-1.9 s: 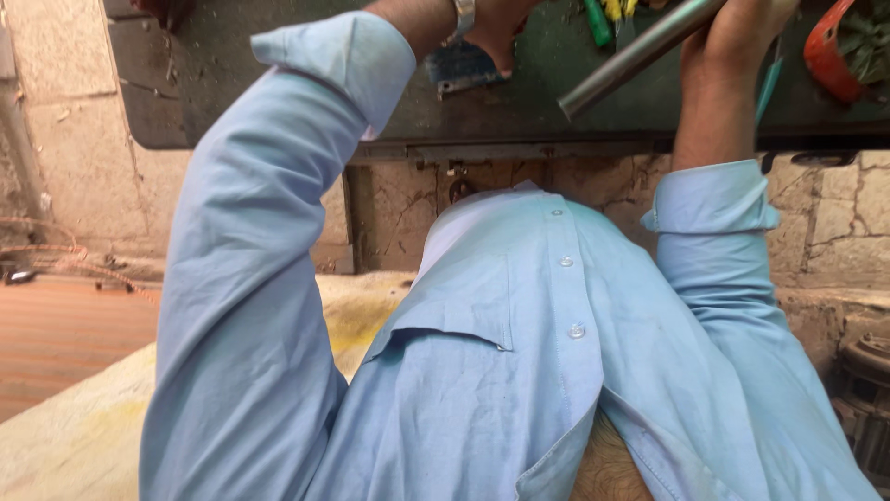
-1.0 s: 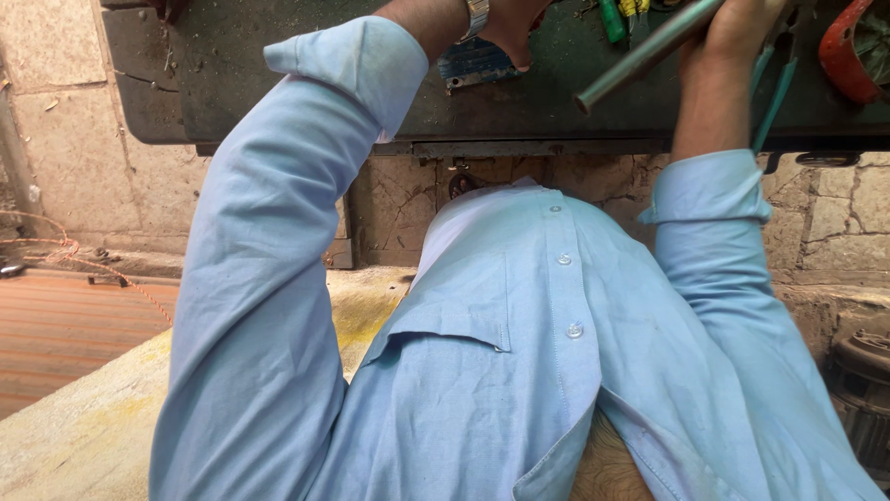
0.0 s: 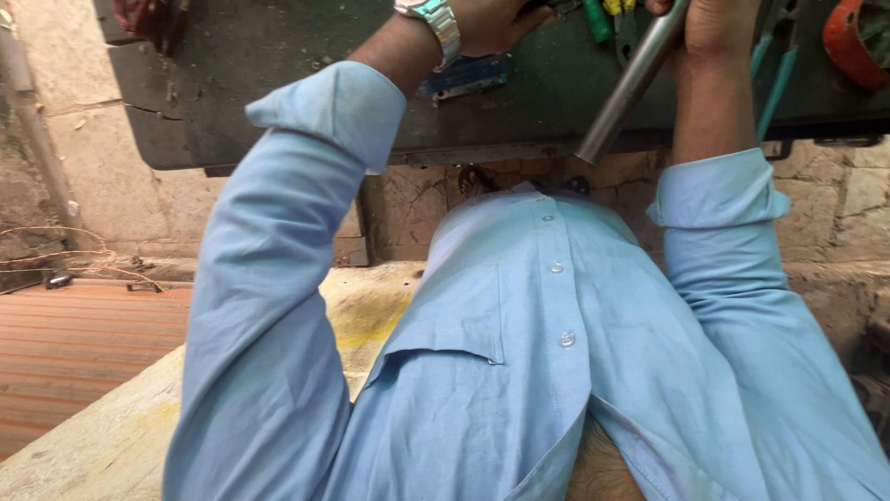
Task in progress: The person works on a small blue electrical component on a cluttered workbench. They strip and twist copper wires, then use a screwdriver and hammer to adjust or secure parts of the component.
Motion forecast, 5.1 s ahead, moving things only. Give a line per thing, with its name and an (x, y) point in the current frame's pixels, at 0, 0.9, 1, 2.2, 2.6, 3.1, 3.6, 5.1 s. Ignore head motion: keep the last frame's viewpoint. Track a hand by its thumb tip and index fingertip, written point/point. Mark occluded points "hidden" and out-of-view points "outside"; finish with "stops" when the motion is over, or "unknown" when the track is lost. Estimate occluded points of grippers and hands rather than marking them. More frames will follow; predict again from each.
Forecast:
steel-handled hammer: (667, 28) (738, 118) (794, 100) (740, 117) (889, 131) outside (695, 102) (709, 106)
long metal screwdriver: (559, 4) (595, 4) (597, 3) (579, 11) (588, 10) outside outside outside
left hand: (550, 18)/(538, 8) (528, 30)/(503, 25) (526, 33)/(503, 27) (510, 24)/(489, 19) (516, 24)/(490, 18) (524, 13)/(487, 9) (506, 22)/(467, 24) (500, 4)/(465, 6)
right hand: outside (750, 109)/(716, 122) (814, 99)/(763, 107) (738, 103)/(709, 113) (838, 49)/(799, 55) outside (690, 78)/(670, 91) (706, 73)/(703, 85)

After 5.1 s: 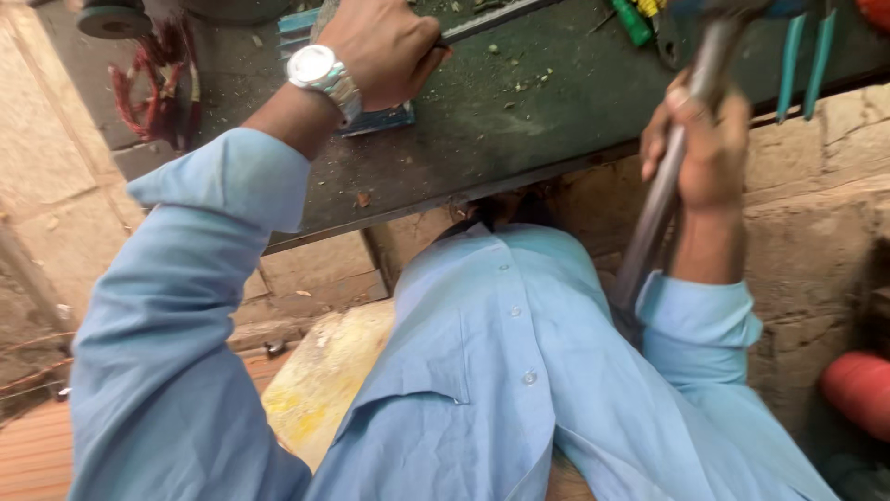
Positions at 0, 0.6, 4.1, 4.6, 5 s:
steel-handled hammer: (687, 118) (717, 139) hidden outside outside
long metal screwdriver: (489, 21) (497, 39) hidden outside outside
left hand: (451, 47)/(416, 54) (413, 124)/(424, 45) unknown
right hand: (678, 90)/(676, 96) (705, 122)/(702, 116) unknown

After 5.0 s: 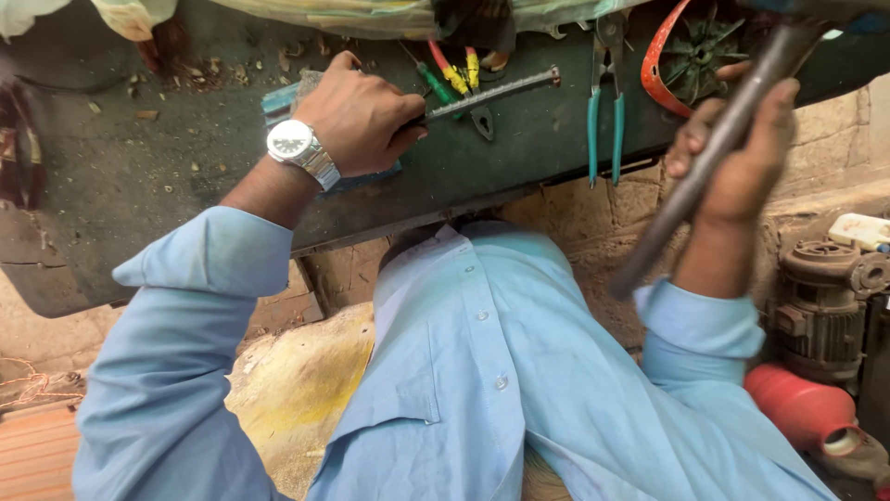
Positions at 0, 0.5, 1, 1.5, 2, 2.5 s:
steel-handled hammer: (744, 104) (712, 164) (612, 178) (589, 191) (583, 186) (657, 180)
long metal screwdriver: (476, 100) (463, 111) (464, 124) (449, 116) (457, 113) hidden
right hand: (766, 93)/(693, 94) (737, 149)/(692, 133) (637, 164)/(595, 163) (614, 188)/(577, 190) (644, 166)/(594, 158) (695, 168)/(642, 157)

